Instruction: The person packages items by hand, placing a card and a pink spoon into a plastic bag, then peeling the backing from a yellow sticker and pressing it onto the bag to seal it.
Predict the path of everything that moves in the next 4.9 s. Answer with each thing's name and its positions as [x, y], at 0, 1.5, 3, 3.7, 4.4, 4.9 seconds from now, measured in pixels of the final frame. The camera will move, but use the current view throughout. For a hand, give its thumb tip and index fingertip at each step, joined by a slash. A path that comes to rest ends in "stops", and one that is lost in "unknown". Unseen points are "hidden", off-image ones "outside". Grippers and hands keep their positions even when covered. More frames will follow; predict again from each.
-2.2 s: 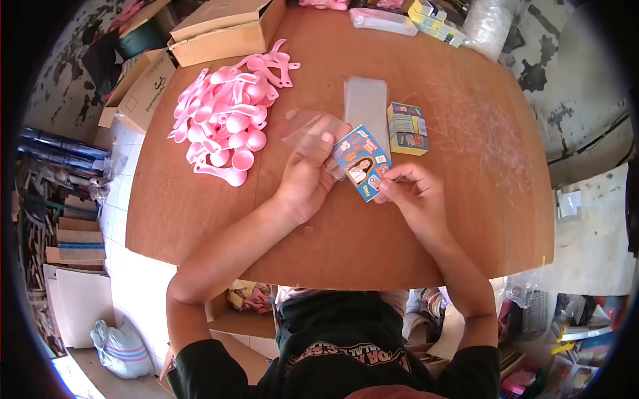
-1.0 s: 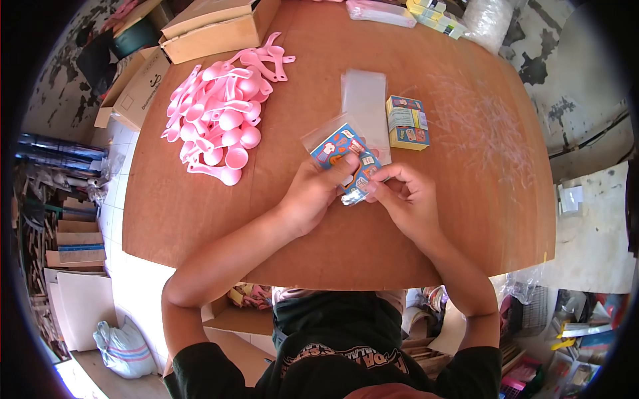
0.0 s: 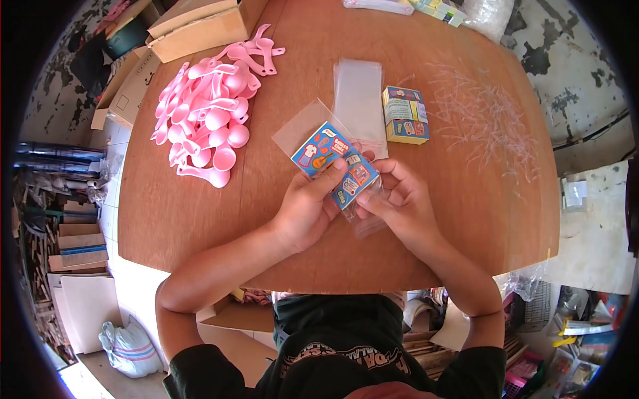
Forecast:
blue printed card with yellow back: [334, 165] [310, 150] [293, 140] [313, 157] [374, 168] [334, 262]
clear plastic bag: [332, 168] [315, 178] [308, 169] [325, 179] [392, 145] [343, 227]
pink plastic spoon: [268, 55] [268, 55] [356, 254] [338, 197] [386, 143] [328, 231]
left hand: [340, 158]/[359, 150] [313, 146]/[333, 128] [287, 113]/[310, 121] [300, 128]/[351, 149] [322, 165]/[287, 109] [332, 205]/[351, 152]
right hand: [362, 195]/[363, 170] [339, 236]/[335, 232] [385, 285]/[384, 287] [363, 231]/[360, 234] [429, 83]/[412, 60] [362, 147]/[354, 134]

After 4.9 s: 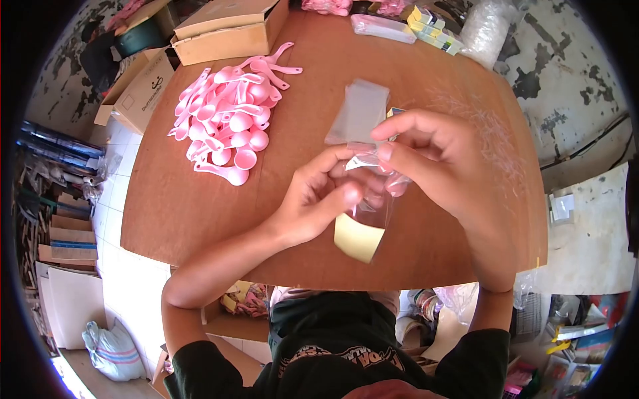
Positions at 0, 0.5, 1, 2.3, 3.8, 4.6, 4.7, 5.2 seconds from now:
blue printed card with yellow back: [358, 236] [339, 259] [348, 252] [353, 235] [356, 232] [356, 234] [358, 233] [389, 174]
clear plastic bag: [366, 207] [358, 232] [368, 223] [365, 203] [368, 203] [368, 203] [370, 203] [395, 164]
pink plastic spoon: [356, 207] hidden hidden hidden [362, 199] [360, 202] [364, 196] [391, 156]
thin translucent backing strip: hidden [369, 181] [402, 170] [428, 94] hidden [431, 117] hidden hidden
left hand: [358, 190]/[372, 152] [369, 199]/[378, 183] [365, 207]/[381, 181] [365, 188]/[371, 165] [367, 186]/[370, 163] [366, 186]/[373, 163] [369, 186]/[373, 159] [372, 192]/[351, 122]
right hand: [386, 143]/[379, 135] [379, 184]/[383, 180] [412, 150]/[411, 159] [437, 95]/[433, 95] [462, 95]/[465, 89] [434, 119]/[434, 120] [437, 116]/[438, 112] [424, 155]/[419, 147]

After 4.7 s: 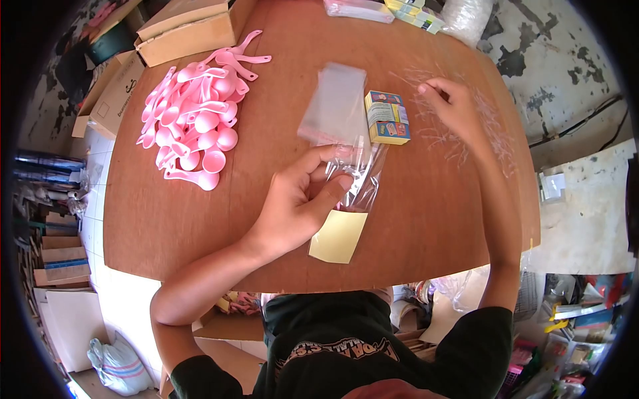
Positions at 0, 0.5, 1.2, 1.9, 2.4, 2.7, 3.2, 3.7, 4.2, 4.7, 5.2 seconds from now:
blue printed card with yellow back: [338, 236] [368, 174] [357, 204] [361, 218] [360, 218] [358, 216] hidden hidden hidden hidden hidden
clear plastic bag: [349, 202] [375, 161] [364, 178] [362, 204] [362, 207] [360, 205] hidden hidden hidden hidden hidden
pink plastic spoon: [341, 198] [367, 152] [341, 172] [349, 178] [348, 183] hidden hidden hidden hidden hidden hidden
clear plastic bag: hidden hidden hidden [334, 108] [334, 108] [334, 108] [334, 108] [333, 132] [339, 140] [334, 134] [331, 132]
left hand: [348, 184]/[350, 152] [350, 194]/[320, 113] [349, 180]/[345, 138] [335, 169]/[353, 160] [330, 174]/[347, 173] [340, 188]/[345, 172] [261, 370]/[282, 339] [315, 156]/[317, 125] [338, 139]/[328, 121] [330, 134]/[306, 109] [331, 137]/[311, 111]
right hand: [420, 97]/[421, 94] [410, 150]/[404, 140] [390, 156]/[375, 146] [396, 170]/[386, 162] [397, 178]/[385, 174] [385, 193]/[382, 175] [393, 158]/[389, 151] [356, 124]/[352, 125] [375, 147]/[369, 147] [401, 140]/[399, 129] [405, 140]/[406, 138]

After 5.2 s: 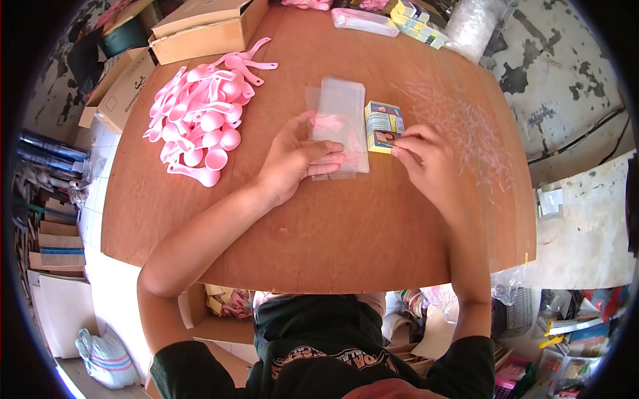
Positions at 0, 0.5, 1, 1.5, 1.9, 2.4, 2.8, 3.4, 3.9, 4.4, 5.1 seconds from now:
blue printed card with yellow back: [385, 133] [385, 149] [385, 165] [366, 166] [355, 163] [360, 160] [352, 161] [345, 154] [352, 152] [338, 164] [332, 161]
clear plastic bag: [329, 138] [328, 134] [328, 130] [322, 126] [318, 127] [345, 141] [345, 143] [339, 139] [345, 144] [331, 159] [319, 151]
left hand: [328, 142]/[311, 117] [327, 142]/[312, 116] [328, 140]/[317, 112] [321, 135]/[304, 112] [328, 136]/[306, 113] [343, 155]/[320, 114] [348, 156]/[311, 117] [348, 166]/[308, 120] [338, 148]/[341, 137] [334, 148]/[347, 141] [347, 165]/[360, 157]
right hand: [400, 148]/[400, 146] [417, 153]/[412, 144] [405, 169]/[404, 161] [382, 178]/[380, 177] [371, 174]/[369, 175] [379, 173]/[376, 172] [372, 175]/[369, 174] [367, 180]/[362, 175] [376, 178]/[372, 175] [363, 189]/[357, 186] [366, 186]/[361, 184]

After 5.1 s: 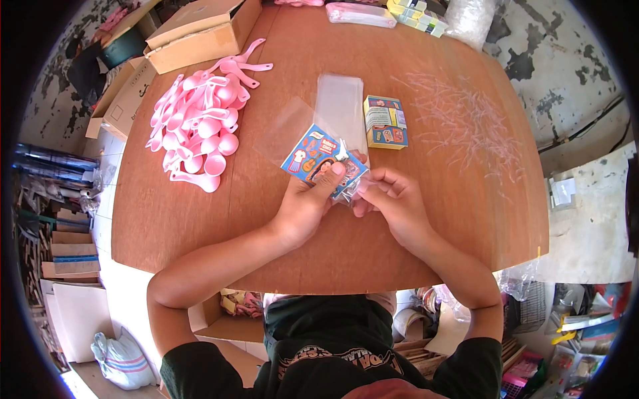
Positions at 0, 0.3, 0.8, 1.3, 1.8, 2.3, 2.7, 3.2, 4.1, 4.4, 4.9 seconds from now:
pink plastic spoon: [247, 66] [247, 66] [247, 66] [247, 66] [247, 66] [247, 66] [247, 66] [244, 66] [375, 163] [357, 223] [332, 199]
blue printed card with yellow back: [323, 162] [312, 152] [310, 151] [328, 163] [337, 169] [330, 174] [303, 149] [299, 152] [266, 132] [270, 137] [297, 152]
clear plastic bag: [312, 152] [301, 146] [306, 150] [323, 163] [349, 180] [346, 187] [313, 182] [308, 185] [286, 160] [293, 165] [321, 187]
left hand: [341, 165]/[355, 155] [324, 149]/[337, 139] [319, 143]/[340, 143] [334, 159]/[359, 157] [339, 167]/[357, 156] [348, 173]/[364, 157] [309, 139]/[328, 125] [310, 144]/[329, 131] [272, 118]/[283, 105] [277, 124]/[285, 110] [302, 137]/[319, 133]
right hand: [363, 186]/[359, 183] [373, 173]/[367, 171] [391, 182]/[380, 167] [365, 184]/[360, 170] [366, 184]/[358, 180] [353, 197]/[349, 198] [350, 230]/[346, 230] [266, 74]/[270, 67] [406, 187]/[407, 186] [392, 243]/[389, 241] [363, 221]/[357, 201]

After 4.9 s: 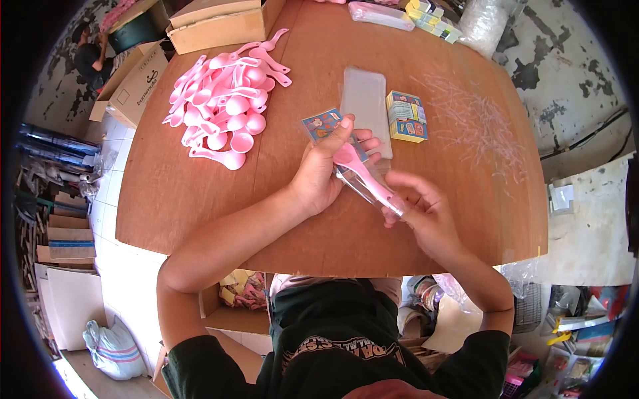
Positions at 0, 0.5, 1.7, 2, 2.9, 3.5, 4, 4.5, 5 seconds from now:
pink plastic spoon: [366, 179] [403, 94] [376, 191] [368, 178] [362, 163] [431, 81] [391, 151] [391, 163] [393, 165]
blue printed card with yellow back: [332, 134] hidden [356, 237] [361, 228] [364, 212] [414, 101] [395, 171] [390, 195] [392, 197]
clear plastic bag: [354, 168] [410, 90] [372, 210] [378, 194] [374, 178] [424, 95] [402, 148] [396, 178] [395, 182]
thin translucent backing strip: hidden hidden [389, 157] [412, 137] [469, 65] hidden hidden hidden hidden
left hand: [342, 119]/[352, 119] [322, 100]/[317, 89] [385, 194]/[399, 158] [384, 180]/[393, 147] [383, 161]/[374, 121] [375, 155]/[316, 75] [386, 159]/[381, 114] [386, 158]/[390, 139] [381, 151]/[390, 147]
right hand: [394, 201]/[387, 183] [443, 88]/[439, 85] [403, 160]/[410, 161] [416, 118]/[418, 128] [478, 62]/[472, 51] [440, 85]/[441, 75] [412, 116]/[408, 116] [422, 158]/[413, 153] [416, 162]/[412, 151]

